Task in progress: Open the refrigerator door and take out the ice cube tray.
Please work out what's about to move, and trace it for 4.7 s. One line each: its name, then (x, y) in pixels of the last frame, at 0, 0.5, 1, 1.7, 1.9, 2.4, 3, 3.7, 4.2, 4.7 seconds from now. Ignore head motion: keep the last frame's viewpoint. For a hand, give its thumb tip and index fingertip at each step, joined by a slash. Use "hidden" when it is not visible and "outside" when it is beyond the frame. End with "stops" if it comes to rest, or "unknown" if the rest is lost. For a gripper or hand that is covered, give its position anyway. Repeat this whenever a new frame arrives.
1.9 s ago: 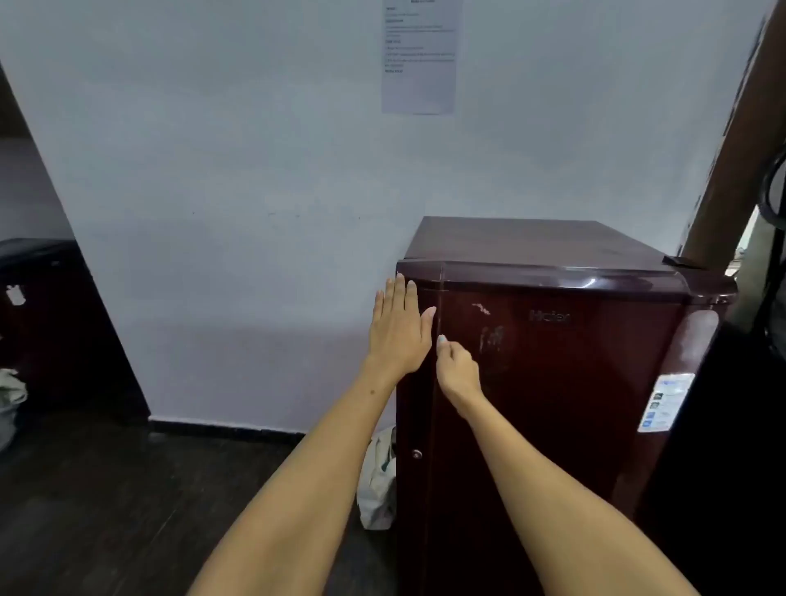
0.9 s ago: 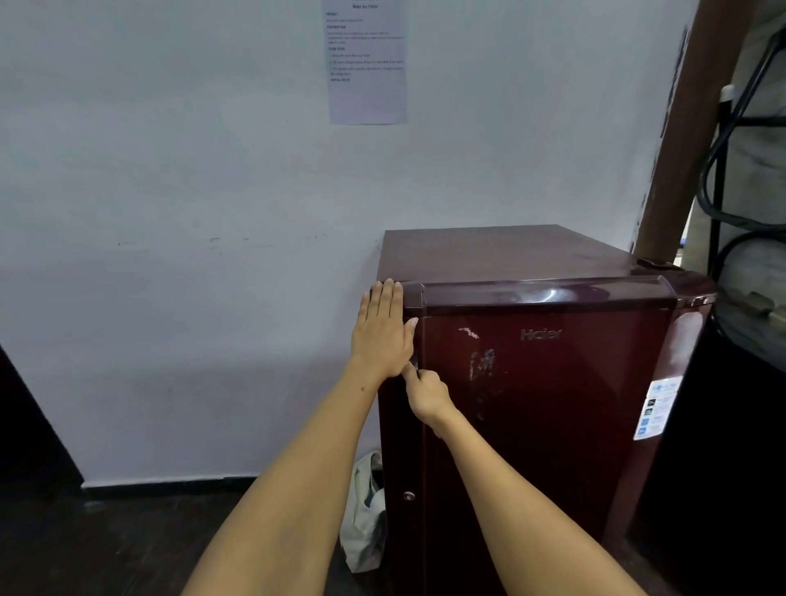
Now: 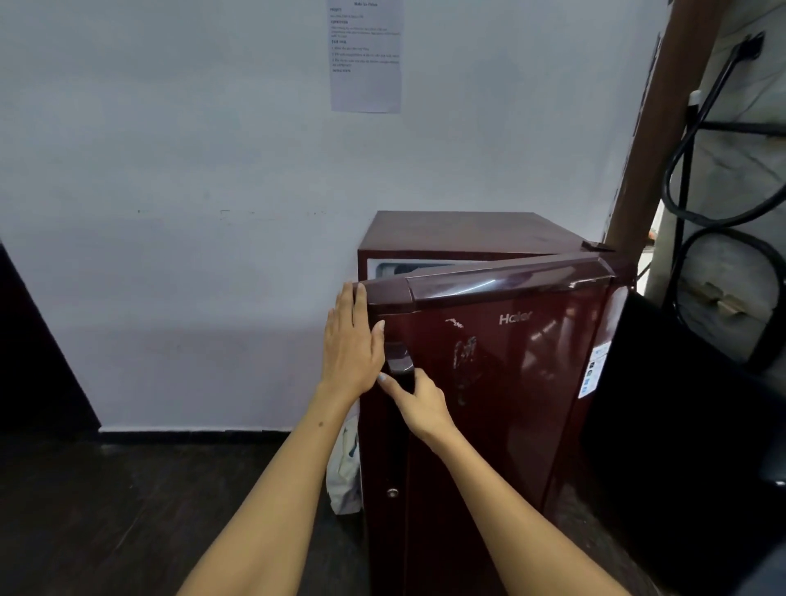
maroon refrigerator door: (485, 430) (523, 485) (576, 524) (723, 581) (741, 576) outside outside (692, 484) stops
left hand: (377, 319)/(356, 284) (429, 414)/(394, 367) (500, 518)/(474, 466) (647, 557)/(640, 490) (685, 587)/(696, 512) outside outside (573, 442)/(542, 409) (445, 349)/(430, 340) (429, 311)/(419, 309)
right hand: (381, 371)/(396, 373) (467, 451)/(476, 431) (668, 554)/(677, 509) outside/(712, 552) outside/(771, 572) outside outside (694, 441)/(715, 413) (525, 348)/(536, 337) (494, 307)/(504, 304)

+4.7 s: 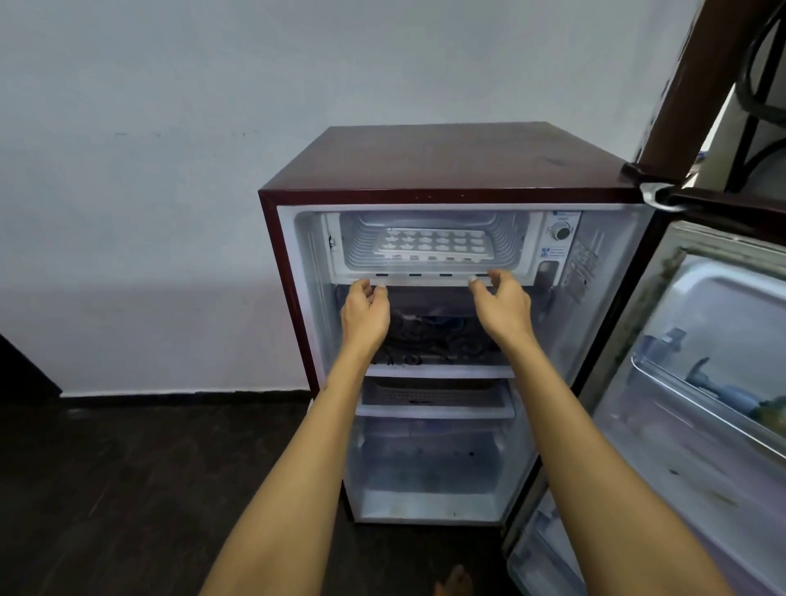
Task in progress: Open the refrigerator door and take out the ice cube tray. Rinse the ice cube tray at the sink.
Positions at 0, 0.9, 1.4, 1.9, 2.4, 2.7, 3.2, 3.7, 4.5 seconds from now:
white ice cube tray: (434, 243) (434, 243) (434, 243) (437, 246) (436, 249) (434, 243) (432, 271) (463, 385) outside
left hand: (378, 284)/(367, 278) (383, 234)/(381, 241) (384, 241)/(385, 247) (381, 249)/(374, 247) (384, 249)/(386, 247) (377, 246)/(382, 247) (364, 277)/(366, 268) (375, 376)/(378, 362) outside
right hand: (475, 276)/(492, 268) (477, 238)/(483, 252) (486, 249)/(493, 254) (481, 253)/(485, 246) (485, 243)/(490, 237) (494, 250)/(493, 245) (510, 292)/(511, 283) (560, 431)/(571, 411) unknown

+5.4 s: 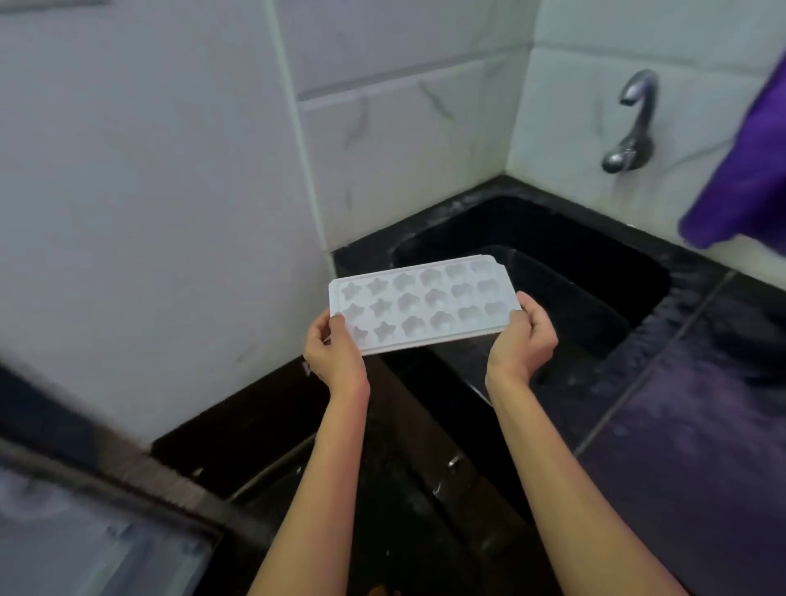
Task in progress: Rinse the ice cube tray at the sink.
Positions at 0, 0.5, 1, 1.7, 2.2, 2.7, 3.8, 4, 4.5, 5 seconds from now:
white ice cube tray: (424, 304) (521, 278) (570, 263) (569, 220) (571, 223) (572, 217) (587, 215) (587, 216) (589, 217) (583, 235)
left hand: (334, 317)/(333, 310) (446, 272)/(444, 260) (490, 251)/(498, 251) (504, 206)/(515, 210) (517, 200)/(529, 205) (519, 201)/(534, 202) (531, 202)/(545, 202) (531, 203)/(545, 203) (529, 210)/(545, 209) (526, 222)/(541, 223)
right hand: (517, 316)/(516, 294) (608, 318)/(621, 299) (652, 307)/(668, 294) (631, 206)/(677, 198) (613, 156)/(607, 172) (613, 144)/(622, 167) (611, 144)/(621, 159) (621, 153)/(619, 162) (527, 201)/(548, 193) (534, 215)/(562, 207)

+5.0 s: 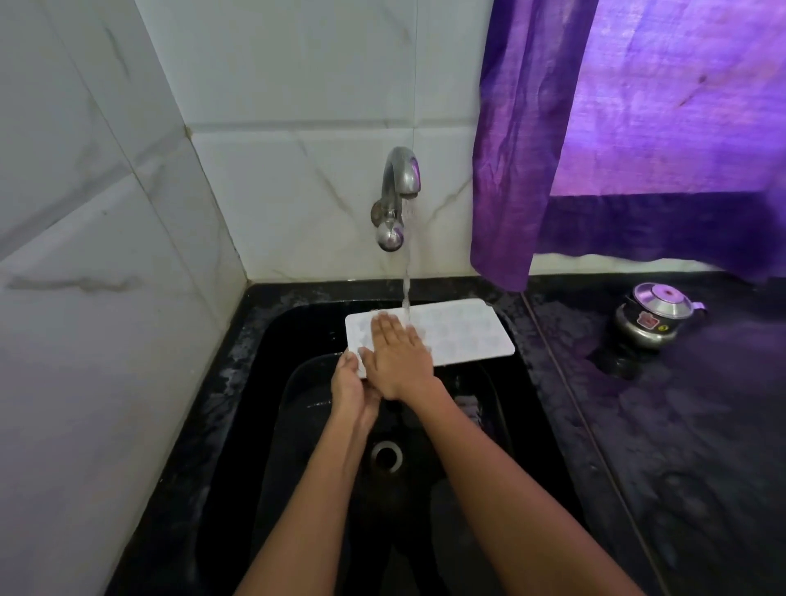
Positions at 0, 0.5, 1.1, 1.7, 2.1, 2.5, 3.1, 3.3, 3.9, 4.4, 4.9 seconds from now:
white ice cube tray: (429, 335) (417, 345) (414, 348) (418, 381) (399, 369) (415, 355) (406, 361) (418, 363) (420, 364) (403, 342) (389, 365)
left hand: (356, 355)/(369, 342) (344, 360)/(357, 347) (337, 360)/(353, 350) (342, 381)/(356, 388) (339, 382)/(349, 377) (346, 356)/(361, 355) (342, 358)/(354, 356) (355, 358)/(368, 355) (351, 357)/(368, 357) (335, 344)/(352, 342) (334, 383)/(354, 384)
right hand: (363, 344)/(379, 313) (363, 347)/(381, 318) (361, 352)/(381, 318) (419, 386)/(427, 365) (404, 398)/(396, 366) (375, 354)/(390, 323) (391, 350)/(416, 321) (401, 344)/(435, 325) (413, 341)/(444, 321) (384, 352)/(398, 311) (434, 361)/(430, 345)

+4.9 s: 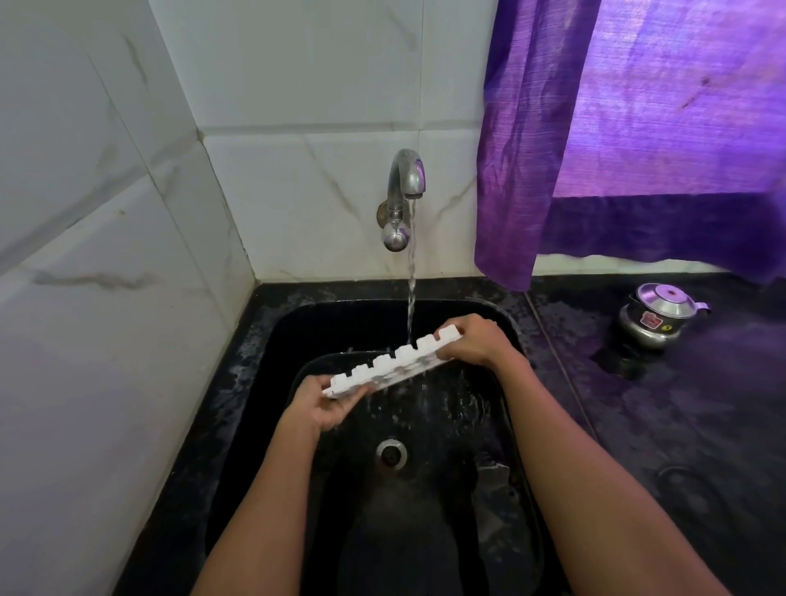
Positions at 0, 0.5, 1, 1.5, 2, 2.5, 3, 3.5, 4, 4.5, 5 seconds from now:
white ice cube tray: (394, 362) (424, 363) (456, 341) (475, 329) (437, 324) (393, 334) (361, 330) (375, 344) (405, 354) (402, 348) (403, 344)
left hand: (340, 380)/(359, 382) (354, 363)/(364, 377) (383, 338)/(398, 339) (401, 328)/(416, 328) (370, 329)/(379, 327) (328, 340)/(336, 338) (295, 339)/(304, 336) (307, 351)/(316, 348) (337, 358)/(345, 355) (335, 350)/(345, 348) (332, 349)/(343, 343)
right hand: (438, 359)/(434, 343) (468, 342)/(484, 351) (524, 337)/(522, 339) (554, 324)/(537, 322) (518, 315)/(501, 313) (466, 319)/(454, 320) (431, 317)/(426, 315) (441, 324)/(448, 333) (433, 271)/(440, 278) (384, 221)/(391, 233) (394, 228)/(392, 241)

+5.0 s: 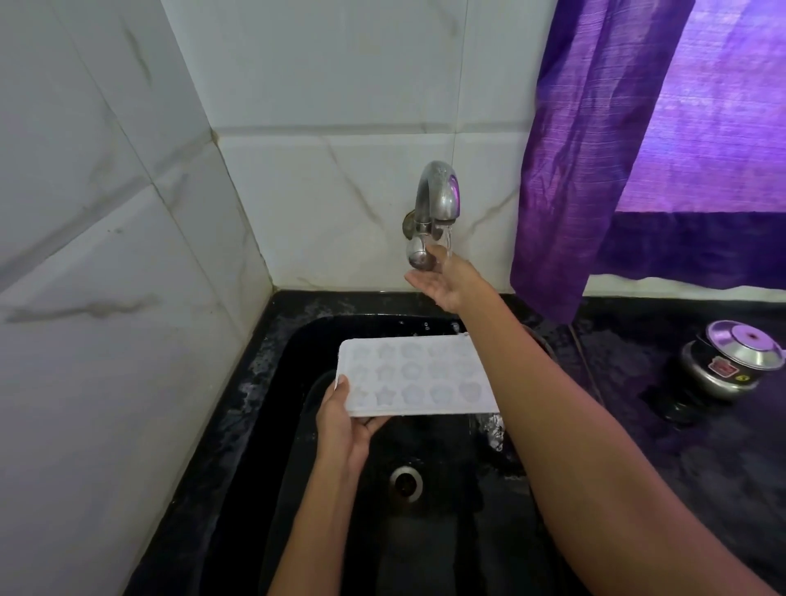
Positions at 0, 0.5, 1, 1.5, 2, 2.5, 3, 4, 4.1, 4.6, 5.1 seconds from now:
white ice cube tray: (424, 375) (435, 409) (448, 428) (459, 434) (460, 430) (460, 423) (462, 424) (472, 426) (477, 423) (479, 428) (486, 430)
left hand: (346, 377)/(358, 369) (342, 414)/(356, 402) (347, 451)/(358, 433) (362, 459)/(368, 445) (354, 446)/(368, 431) (358, 441)/(373, 429) (358, 439)/(373, 427) (363, 439)/(380, 426) (366, 438)/(384, 425) (371, 440)/(387, 427) (376, 443)/(393, 432)
right hand: (421, 245)/(419, 257) (522, 364)/(492, 341) (548, 404)/(516, 375) (534, 415)/(511, 378) (532, 397)/(514, 383) (532, 391)/(517, 373) (523, 408)/(494, 387) (516, 399)/(494, 371) (503, 397)/(484, 379) (507, 406)/(484, 390) (508, 410)/(486, 392)

